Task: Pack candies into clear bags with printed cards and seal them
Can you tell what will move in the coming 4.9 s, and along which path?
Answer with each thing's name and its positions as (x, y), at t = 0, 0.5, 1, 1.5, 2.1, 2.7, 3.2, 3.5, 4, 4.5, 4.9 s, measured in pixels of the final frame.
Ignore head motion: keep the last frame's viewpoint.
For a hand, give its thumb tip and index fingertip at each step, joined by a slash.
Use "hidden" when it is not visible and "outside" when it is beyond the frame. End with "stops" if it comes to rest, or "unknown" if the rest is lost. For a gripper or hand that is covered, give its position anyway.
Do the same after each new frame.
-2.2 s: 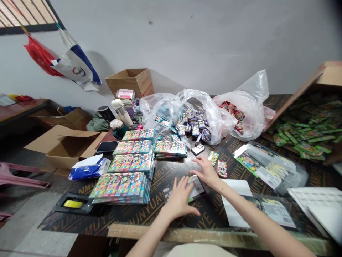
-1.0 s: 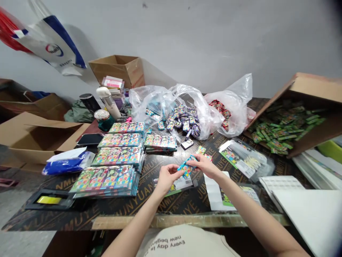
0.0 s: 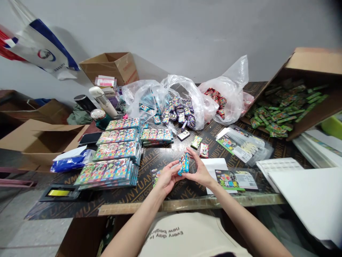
clear bag with printed card: (161, 176) (161, 176) (170, 170) (170, 175) stops
blue candy packet: (184, 164) (183, 168) (192, 164) (190, 172) hidden hidden hidden hidden hidden hidden hidden
purple candy packet: (183, 135) (183, 135) (183, 135) (183, 135) (183, 135) (176, 152) (183, 165) (192, 163) (186, 170) hidden hidden
green candy packet: (196, 142) (196, 142) (196, 142) (196, 142) (196, 142) (196, 142) (196, 142) (196, 142) (196, 142) (196, 142) (183, 162)
left hand: (182, 166)/(180, 162) (182, 167)/(184, 166) (176, 177)/(173, 155) (180, 186)/(177, 161) (179, 185)/(175, 160) (175, 163)/(172, 152) (183, 166)/(185, 160) (179, 187)/(176, 161) (178, 185)/(175, 160) (178, 185)/(175, 160) (182, 169)/(176, 156)
right hand: (184, 174)/(188, 149) (187, 177)/(185, 154) (194, 173)/(190, 156) (193, 184)/(189, 163) (191, 160)/(189, 152) (179, 159)/(172, 142) (187, 175)/(183, 152) (193, 171)/(192, 154) (187, 175)/(189, 155) (196, 147)/(199, 132) (185, 175)/(184, 152)

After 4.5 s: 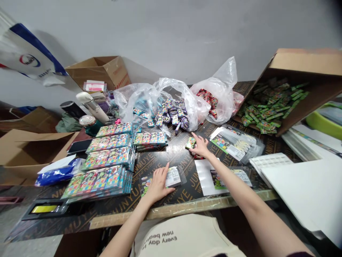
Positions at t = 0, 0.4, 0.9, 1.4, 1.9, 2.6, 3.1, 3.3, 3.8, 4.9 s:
clear bag with printed card: (163, 180) (158, 182) (158, 182) (158, 182) (161, 179) (161, 179) (153, 184) (153, 184) (159, 178) (172, 184)
green candy packet: (191, 143) (177, 165) (179, 154) (176, 152) (176, 152) (176, 152) (172, 163) (172, 170) (183, 166) hidden
red candy packet: (198, 155) (198, 155) (195, 147) (175, 169) (184, 170) hidden hidden hidden hidden hidden
left hand: (174, 189)/(169, 164) (177, 173)/(170, 159) (177, 155)/(167, 143) (177, 164)/(175, 168) (169, 189)/(165, 164) (169, 190)/(165, 165) (172, 171)/(166, 160) (168, 166)/(160, 157) (170, 189)/(168, 163) (165, 162)/(168, 164)
right hand: (190, 149)/(192, 133) (179, 178)/(177, 156) (195, 154)/(195, 136) (182, 185)/(180, 154) (188, 180)/(183, 161) (179, 160)/(183, 145) (172, 173)/(172, 153) (173, 176)/(176, 166) (182, 177)/(182, 159) (183, 157)/(185, 149)

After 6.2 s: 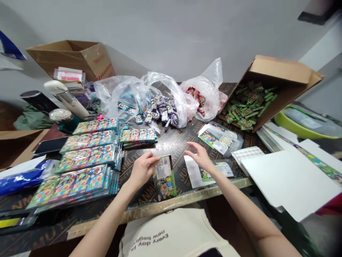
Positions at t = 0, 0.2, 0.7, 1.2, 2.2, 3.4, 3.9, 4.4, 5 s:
white label sheet: (197, 170) (198, 169) (189, 169) (183, 163) (187, 171) (201, 174) (199, 172) (196, 173) (197, 174)
clear bag with printed card: (215, 171) (215, 171) (215, 171) (215, 171) (215, 171) (209, 168) stops
left hand: (157, 161)/(162, 159) (152, 160)/(155, 156) (182, 159)/(185, 159) (177, 155)/(174, 157) (176, 160)/(173, 165) (186, 160)/(186, 162) (182, 161)/(183, 161) (182, 161)/(182, 162) (167, 156)/(167, 153)
right hand: (187, 152)/(187, 145) (203, 152)/(206, 150) (197, 155)/(196, 155) (192, 158)/(184, 152) (196, 157)/(196, 162) (204, 158)/(206, 158) (195, 158)/(196, 153) (190, 157)/(188, 158) (186, 160)/(186, 150)

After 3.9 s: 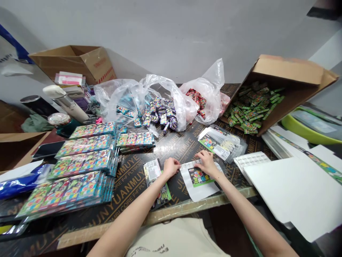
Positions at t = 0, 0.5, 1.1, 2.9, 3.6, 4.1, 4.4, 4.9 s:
clear bag with printed card: (156, 181) (156, 181) (155, 188) (148, 195) (149, 201) (147, 203) (150, 199) (151, 198)
white label sheet: (197, 181) (193, 181) (195, 183) (191, 187) stops
left hand: (180, 167)/(180, 167) (180, 167)/(180, 167) (164, 162)/(164, 158) (152, 169)/(152, 167) (152, 177)/(151, 164) (155, 176)/(158, 174) (152, 175)/(152, 174) (155, 175)/(152, 175)
right hand: (194, 164)/(194, 159) (188, 163)/(186, 164) (183, 167)/(184, 156) (166, 156)/(171, 140) (156, 175)/(154, 152) (164, 171)/(163, 160) (156, 162)/(160, 163) (149, 172)/(157, 171)

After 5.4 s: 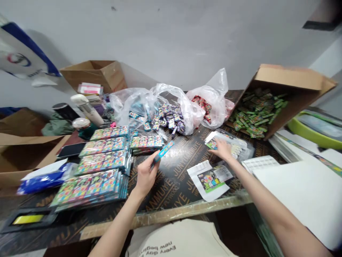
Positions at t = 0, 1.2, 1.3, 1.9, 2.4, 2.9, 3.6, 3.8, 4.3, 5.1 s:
clear bag with printed card: (163, 152) (146, 140) stops
clear bag with printed card: (222, 146) (163, 158) (162, 175) (159, 192) (160, 187) (166, 173) (172, 186) (172, 186) (173, 187) (162, 182)
left hand: (159, 163)/(161, 153) (168, 162)/(173, 155) (159, 165)/(172, 163) (165, 185)/(170, 176) (160, 175)/(163, 181) (163, 179)/(163, 174) (166, 174)/(171, 171) (165, 168)/(169, 167) (170, 172)/(169, 172) (148, 170)/(149, 169)
right hand: (209, 149)/(214, 140) (170, 175)/(164, 163) (168, 175)/(163, 164) (168, 184)/(164, 169) (165, 172)/(163, 170) (170, 184)/(168, 180) (178, 164)/(175, 164) (176, 165)/(175, 162) (177, 169)/(175, 168) (171, 186)/(168, 179)

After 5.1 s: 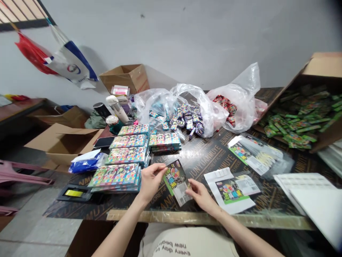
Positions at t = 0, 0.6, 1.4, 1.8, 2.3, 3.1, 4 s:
clear bag with printed card: (178, 183) (174, 181) (172, 179) (172, 179) (176, 177) (175, 178) (169, 179)
blue candy packet: hidden (163, 125) (172, 156) (186, 169) (198, 176) hidden hidden
purple candy packet: hidden hidden hidden hidden hidden (193, 128) (192, 159)
left hand: (166, 168)/(167, 168) (191, 191)/(189, 168) (163, 153)/(169, 153) (182, 168)/(184, 170) (184, 188)/(184, 163) (182, 192)/(185, 168) (190, 163)/(187, 164)
right hand: (186, 189)/(184, 181) (165, 129)/(163, 125) (174, 145)/(170, 148) (191, 180)/(187, 159) (201, 187)/(199, 166) (195, 131)/(189, 131) (191, 169)/(199, 152)

